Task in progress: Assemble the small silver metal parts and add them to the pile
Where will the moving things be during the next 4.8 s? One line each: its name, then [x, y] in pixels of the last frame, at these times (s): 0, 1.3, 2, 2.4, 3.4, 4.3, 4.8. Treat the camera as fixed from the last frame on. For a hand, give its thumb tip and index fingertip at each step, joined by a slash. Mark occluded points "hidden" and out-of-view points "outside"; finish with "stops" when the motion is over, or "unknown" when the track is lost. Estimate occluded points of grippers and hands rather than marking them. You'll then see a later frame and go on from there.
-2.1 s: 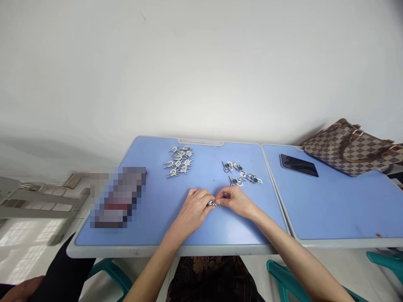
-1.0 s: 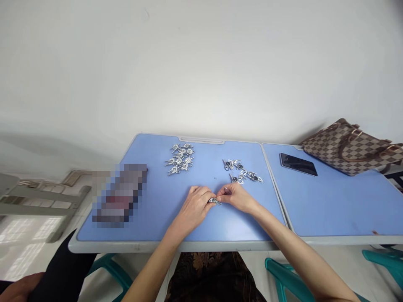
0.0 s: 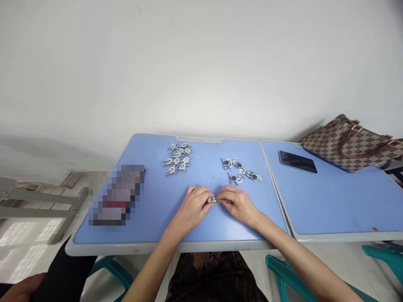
small thin screwdriver: [228, 201] [220, 193] [218, 193] [218, 194] stops
right hand: [222, 200]/[215, 203] [221, 187]/[218, 191] [219, 193]/[211, 187] [224, 194]/[211, 188] [222, 195]/[213, 189] [222, 197]/[214, 194] [218, 197]/[212, 193]

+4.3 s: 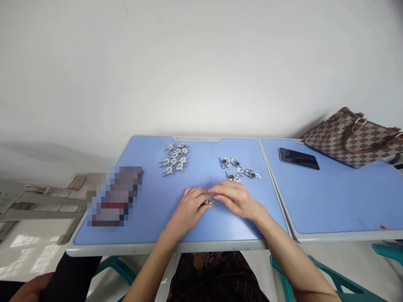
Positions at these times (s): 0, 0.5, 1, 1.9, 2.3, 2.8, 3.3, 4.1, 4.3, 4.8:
small thin screwdriver: [212, 197] [213, 197] [213, 196] hidden hidden hidden [213, 198] [214, 197] [213, 197] [222, 191]
right hand: [217, 196]/[209, 194] [213, 197]/[207, 192] [218, 193]/[210, 187] [216, 199]/[207, 189] [217, 197]/[208, 191] [215, 197]/[203, 187] [214, 195]/[208, 190] [217, 194]/[211, 192] [212, 194]/[215, 195] [225, 181]/[224, 186]

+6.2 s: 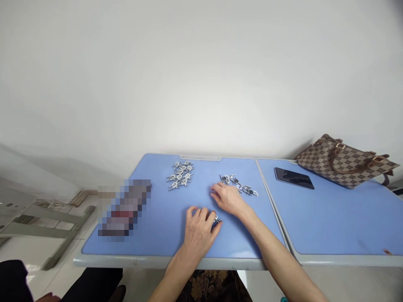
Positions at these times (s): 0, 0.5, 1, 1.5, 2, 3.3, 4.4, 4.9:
silver metal clip assembly: [217, 219] [209, 220] [207, 218] [206, 214] [205, 212] stops
small thin screwdriver: hidden hidden hidden hidden hidden [224, 204] [211, 205] [210, 205]
left hand: [218, 220]/[216, 219] [208, 222]/[214, 220] [209, 220]/[209, 215] [206, 218]/[210, 211] [205, 215]/[207, 212] stops
right hand: [214, 194]/[212, 191] [208, 198]/[207, 199] [211, 199]/[212, 195] [216, 198]/[213, 199] [209, 206]/[208, 210] [217, 191]/[213, 198] [210, 203]/[207, 206] [210, 203]/[206, 205]

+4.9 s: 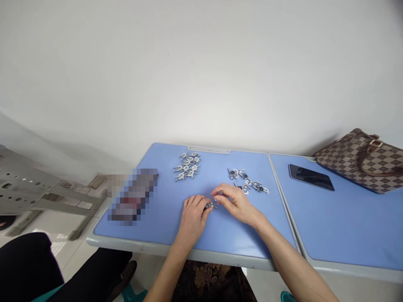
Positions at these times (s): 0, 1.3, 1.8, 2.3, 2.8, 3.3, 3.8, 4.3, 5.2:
right hand: [216, 197]/[212, 199] [217, 197]/[205, 188] [217, 194]/[207, 190] [217, 195]/[205, 186] [211, 195]/[205, 191] [212, 193]/[210, 189] [211, 195]/[212, 192] [213, 194]/[209, 194] [221, 193]/[210, 191]

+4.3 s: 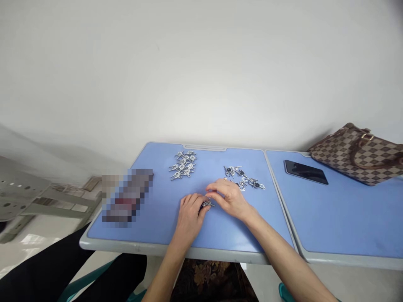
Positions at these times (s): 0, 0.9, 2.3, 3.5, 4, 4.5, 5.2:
right hand: [208, 192]/[205, 193] [216, 191]/[206, 189] [207, 196]/[211, 198] [209, 199]/[205, 202] [201, 199]/[204, 201] [207, 197]/[201, 189] [207, 198]/[202, 199]

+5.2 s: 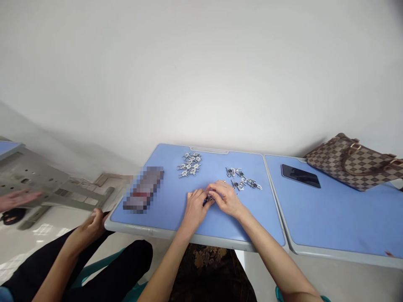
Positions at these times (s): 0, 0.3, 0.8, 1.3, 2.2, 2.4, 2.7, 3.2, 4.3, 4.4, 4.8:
silver metal clip assembly: [208, 199] [211, 198] [210, 199] [210, 198] [211, 197] [210, 182] [208, 164] hidden [207, 164] stops
small thin screwdriver: hidden [220, 186] [215, 193] [215, 193] [229, 180] [246, 177] [250, 175] [253, 173] [250, 174] stops
silver metal part with black disc: [230, 171] [230, 171] [230, 171] [230, 171] [230, 171] [230, 171] [230, 171] [230, 171] [213, 188] [211, 192] [213, 197]
left hand: [211, 197]/[211, 199] [213, 201]/[213, 199] [213, 200]/[213, 199] [212, 198]/[213, 199] [212, 199]/[212, 198] [210, 183]/[210, 183] [207, 164]/[208, 164] [212, 164]/[216, 161] [207, 192]/[210, 192] [206, 198]/[209, 199] [212, 202]/[211, 200]
right hand: [211, 192]/[206, 193] [223, 183]/[220, 183] [217, 190]/[214, 190] [213, 190]/[214, 192] [232, 175]/[231, 177] [254, 166]/[251, 169] [259, 164]/[255, 168] [260, 164]/[256, 167] [257, 164]/[254, 169] [256, 164]/[253, 169] [250, 170]/[248, 169]

